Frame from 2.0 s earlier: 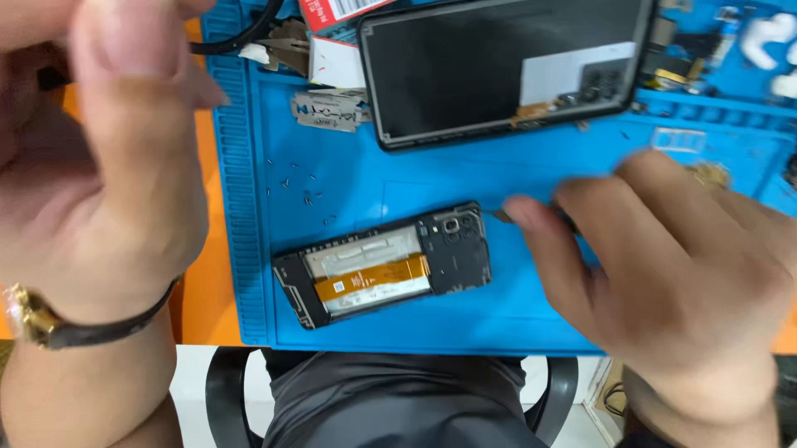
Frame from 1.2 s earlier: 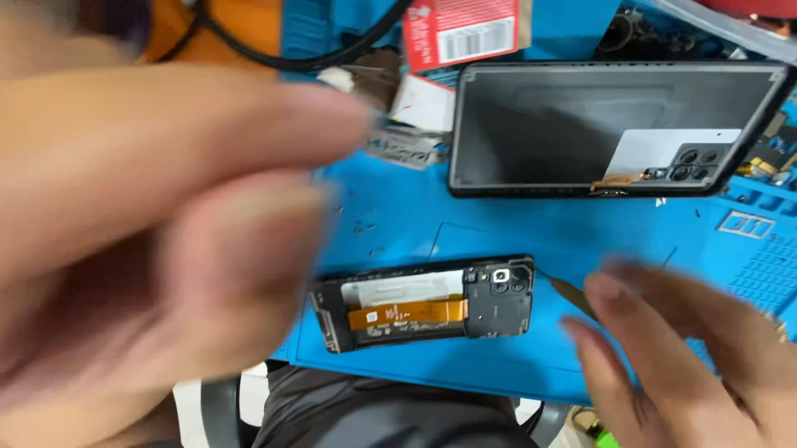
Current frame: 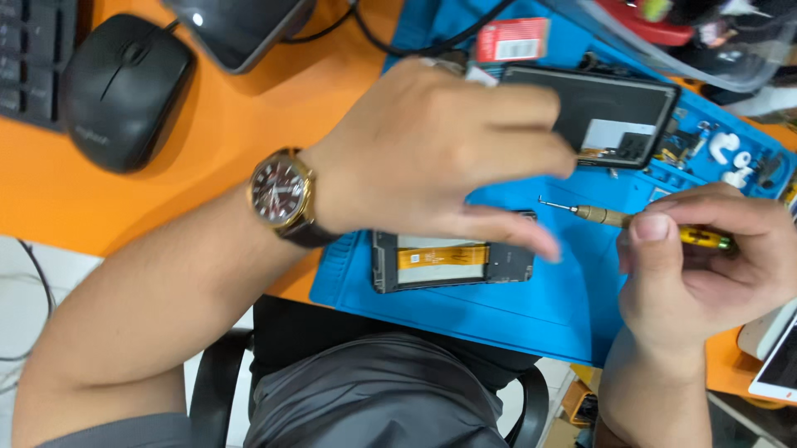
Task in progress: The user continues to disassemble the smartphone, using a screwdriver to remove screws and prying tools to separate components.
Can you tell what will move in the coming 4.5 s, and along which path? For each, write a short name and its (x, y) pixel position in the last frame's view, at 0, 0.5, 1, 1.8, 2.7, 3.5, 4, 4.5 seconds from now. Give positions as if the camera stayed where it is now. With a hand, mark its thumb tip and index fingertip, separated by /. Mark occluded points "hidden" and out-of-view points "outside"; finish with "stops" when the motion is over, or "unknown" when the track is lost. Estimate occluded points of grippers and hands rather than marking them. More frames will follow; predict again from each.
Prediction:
yellow precision screwdriver: (648, 225) (644, 236) (638, 235) (641, 239) (634, 237) hidden hidden (552, 250)
left hand: (562, 254)/(551, 166) (565, 208)/(539, 192) (561, 204)/(534, 184) (553, 200)/(524, 181) (563, 252)/(547, 175) (575, 216)/(584, 140) (567, 202)/(573, 144) (551, 197)/(558, 152)
right hand: (647, 205)/(662, 214) (633, 220)/(658, 219) (616, 219)/(644, 217) (615, 221)/(644, 220) (604, 221)/(632, 218) (577, 250)/(564, 235) (559, 266)/(552, 229) (554, 263)/(606, 279)

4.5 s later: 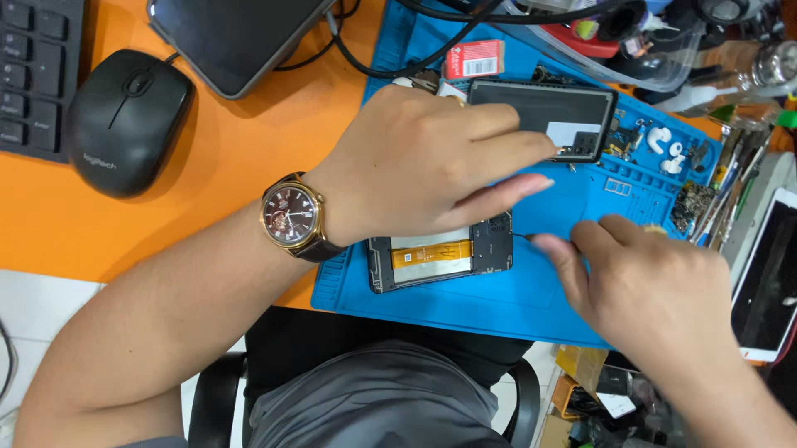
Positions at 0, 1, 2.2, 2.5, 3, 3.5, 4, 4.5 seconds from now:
yellow precision screwdriver: (538, 239) (573, 252) (634, 192) (639, 202) (636, 207) (640, 208) stops
left hand: (542, 184)/(542, 149) (540, 151)/(537, 126) (547, 210)/(531, 173) (545, 201)/(537, 192) (539, 194)/(510, 184) (544, 190)/(519, 173) (548, 189)/(530, 178) (543, 189)/(503, 180)
right hand: (542, 249)/(587, 259) (553, 252)/(569, 239) (654, 191)/(641, 181) (657, 202)/(640, 188) (634, 204)/(631, 191) (641, 209)/(638, 194) (650, 220)/(647, 202) (641, 216)/(638, 201)

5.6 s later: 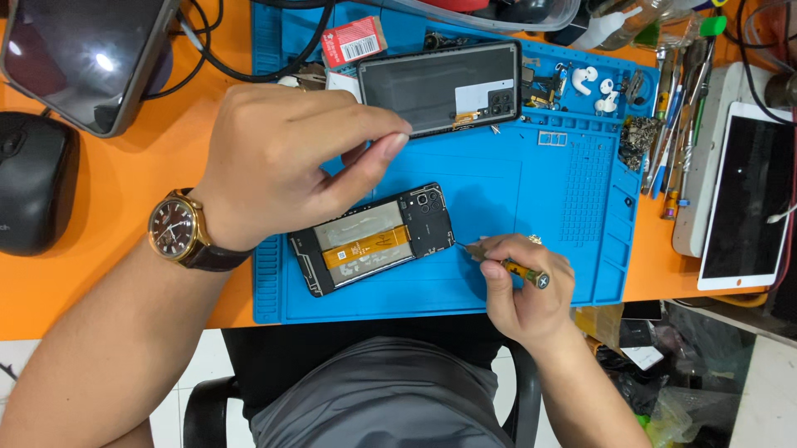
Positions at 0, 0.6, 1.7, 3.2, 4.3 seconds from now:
yellow precision screwdriver: (508, 264) (508, 257) (481, 254) hidden (519, 135)
left hand: (402, 142)/(406, 133) (404, 142)/(406, 136) (402, 214)/(395, 191) (378, 222)/(381, 186) unknown
right hand: (490, 264)/(494, 255) (483, 270)/(481, 234) (482, 259)/(513, 269) (471, 246)/(466, 264) (476, 140)/(468, 113)

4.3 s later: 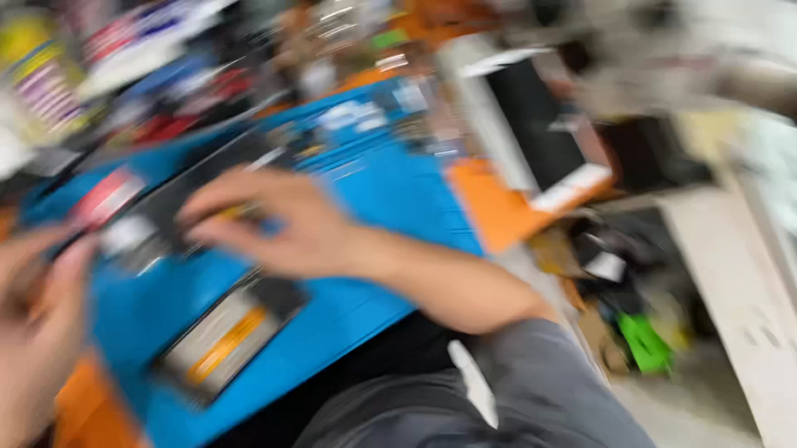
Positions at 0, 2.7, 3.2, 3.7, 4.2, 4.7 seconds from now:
yellow precision screwdriver: (237, 214) (202, 235) (198, 228) (236, 212) (304, 277) (267, 307)
right hand: (192, 241)/(177, 226) (199, 234)/(186, 222) (188, 245)/(174, 233) (205, 237)/(200, 226) (290, 284)/(294, 278) (253, 324)/(237, 310)

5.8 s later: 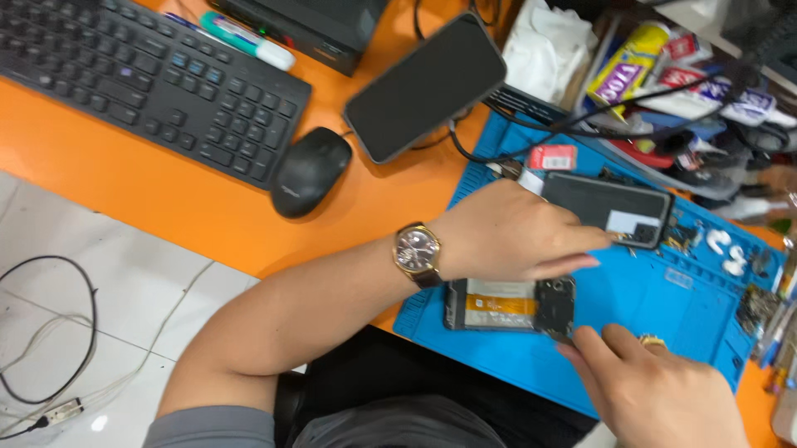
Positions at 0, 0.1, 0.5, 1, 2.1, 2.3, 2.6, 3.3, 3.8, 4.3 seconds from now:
yellow precision screwdriver: (563, 340) (568, 331) (594, 291) (638, 221) (675, 260) (699, 271) (706, 274) (710, 277) (705, 277) (698, 265)
left hand: (593, 264)/(605, 242) (592, 265)/(598, 248) (548, 262)/(570, 241) (464, 139)/(463, 133) (593, 264)/(608, 227) (600, 270)/(619, 246) (588, 261)/(609, 241) (596, 264)/(617, 240) (594, 262)/(610, 239) (595, 241)/(614, 226)
right hand: (562, 353)/(605, 367) (563, 352)/(606, 367) (588, 351)/(571, 328) (633, 230)/(616, 217) (696, 269)/(667, 251) (727, 282)/(694, 260) (731, 286)/(696, 262) (734, 285)/(702, 264) (722, 285)/(695, 265) (714, 268)/(690, 255)

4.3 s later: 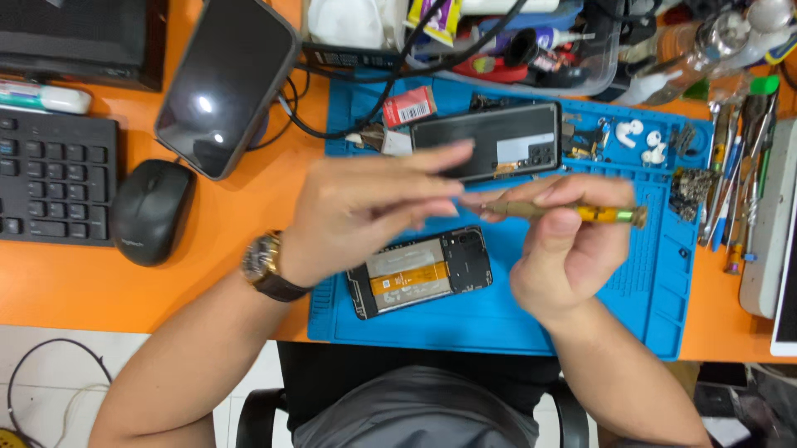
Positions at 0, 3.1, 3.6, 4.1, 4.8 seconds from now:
yellow precision screwdriver: (554, 213) hidden hidden (490, 188) (559, 196)
right hand: (563, 216)/(552, 200) (384, 173)/(389, 134) (420, 174)/(420, 122) (473, 212)/(465, 183) (549, 190)/(547, 175)

